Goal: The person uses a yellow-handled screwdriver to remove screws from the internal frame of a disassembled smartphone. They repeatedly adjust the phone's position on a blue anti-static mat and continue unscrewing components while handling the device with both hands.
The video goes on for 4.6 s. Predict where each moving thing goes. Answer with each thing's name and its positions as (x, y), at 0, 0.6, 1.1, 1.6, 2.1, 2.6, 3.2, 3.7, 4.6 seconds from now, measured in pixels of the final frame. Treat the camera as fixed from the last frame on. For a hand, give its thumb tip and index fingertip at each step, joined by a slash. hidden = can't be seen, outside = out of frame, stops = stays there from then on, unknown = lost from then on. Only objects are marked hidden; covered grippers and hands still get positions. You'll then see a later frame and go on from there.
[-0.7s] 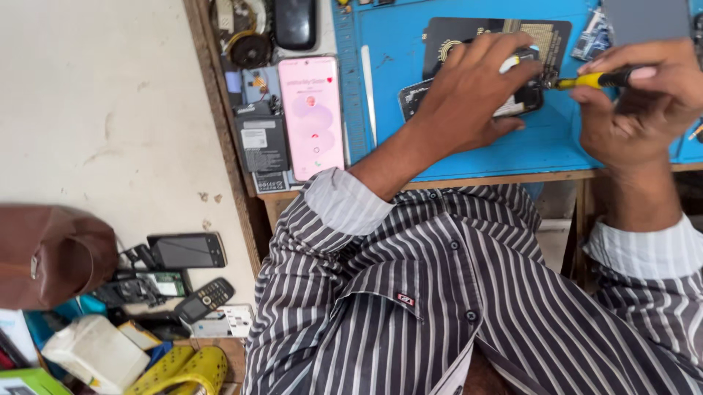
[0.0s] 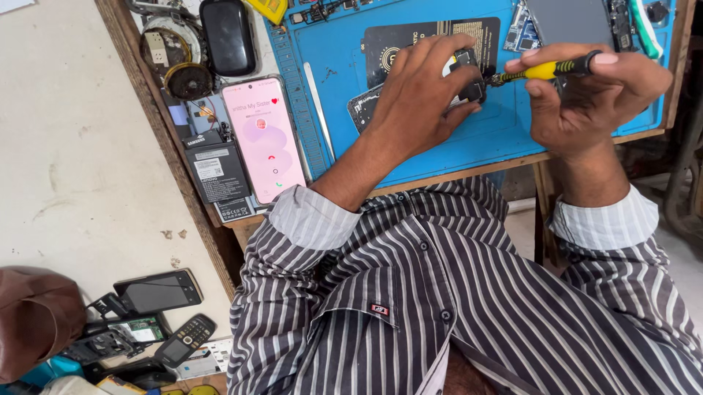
yellow-handled screwdriver: (544, 70) (558, 67) (538, 83) (516, 62) (509, 65) (511, 65) (503, 74) (501, 61) (495, 61)
disassembled smartphone: (415, 95) (403, 105) stops
smartphone with pink screen: (265, 139) (265, 139) (265, 139) (265, 139) (265, 139) (265, 139) (260, 144) (257, 135) (233, 157)
left hand: (472, 108)/(473, 77) (462, 88)/(458, 88) (463, 84)/(462, 72) (283, 73)/(272, 67) (295, 76)/(291, 69) (229, 217)/(243, 189) (291, 196)/(229, 171) (291, 142)/(212, 106) (232, 172)/(161, 131)
right hand: (524, 91)/(584, 63) (542, 76)/(606, 51) (528, 85)/(580, 64) (501, 68)/(527, 44) (495, 74)/(516, 52) (507, 89)/(522, 60) (490, 88)/(510, 66) (488, 91)/(511, 50) (483, 81)/(507, 65)

